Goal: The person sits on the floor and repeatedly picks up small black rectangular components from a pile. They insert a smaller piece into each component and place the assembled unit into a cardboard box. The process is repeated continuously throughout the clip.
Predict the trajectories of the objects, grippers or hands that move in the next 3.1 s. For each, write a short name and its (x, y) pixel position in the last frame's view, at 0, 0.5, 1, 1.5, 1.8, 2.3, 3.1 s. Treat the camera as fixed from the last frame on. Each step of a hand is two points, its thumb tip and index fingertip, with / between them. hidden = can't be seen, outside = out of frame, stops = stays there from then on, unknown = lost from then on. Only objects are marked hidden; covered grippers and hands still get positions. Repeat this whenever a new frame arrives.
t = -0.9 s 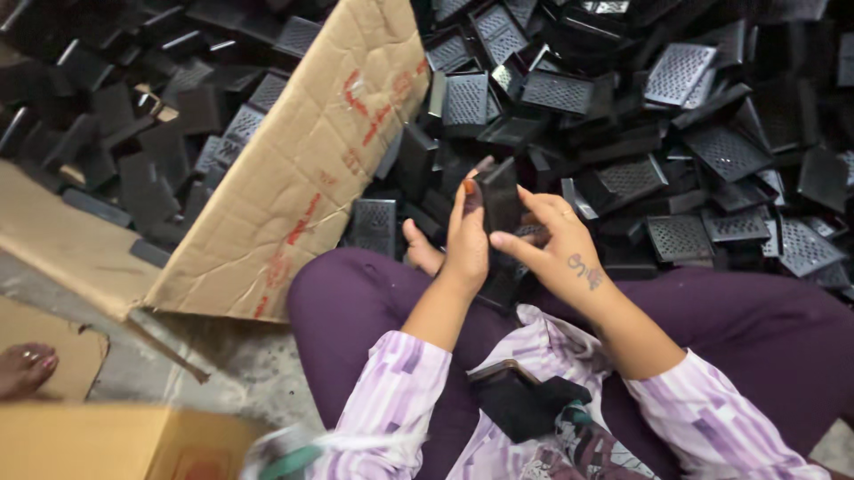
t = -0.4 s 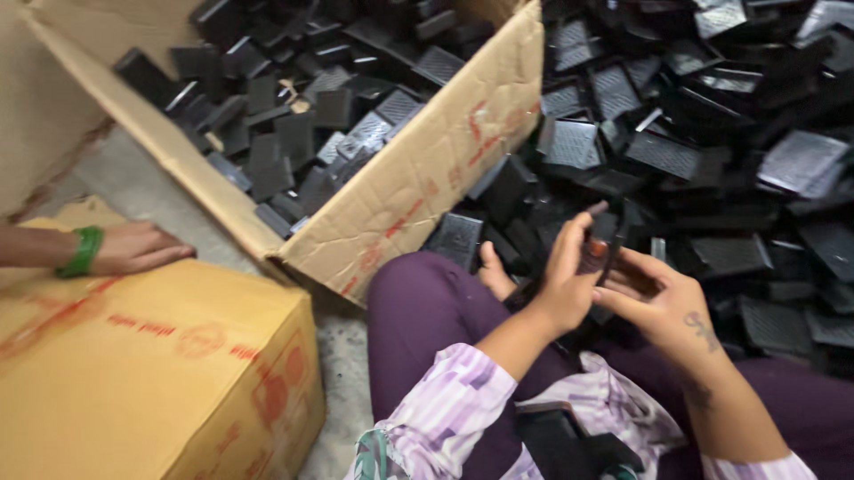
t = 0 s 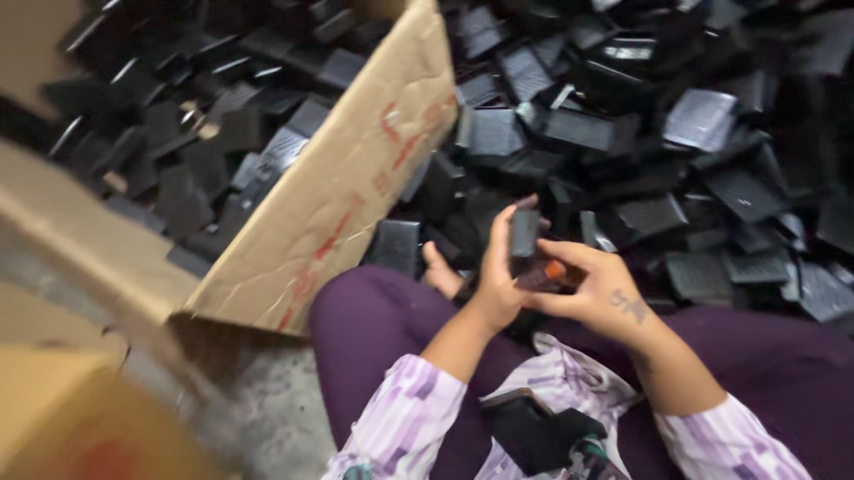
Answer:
black rectangular plastic case: (524, 240) (500, 293) (521, 301) (529, 291) (538, 257) (574, 283) (570, 298)
left hand: (555, 268)/(529, 210) (449, 238)/(524, 221) (492, 230)/(508, 260) (524, 251)/(524, 237) (551, 260)/(538, 222) (575, 334)/(578, 235) (568, 332)/(568, 255)
right hand: (537, 301)/(540, 246) (529, 313)/(526, 256) (522, 361)/(545, 277) (537, 330)/(553, 273) (541, 324)/(570, 250) (581, 312)/(593, 229) (584, 304)/(575, 243)

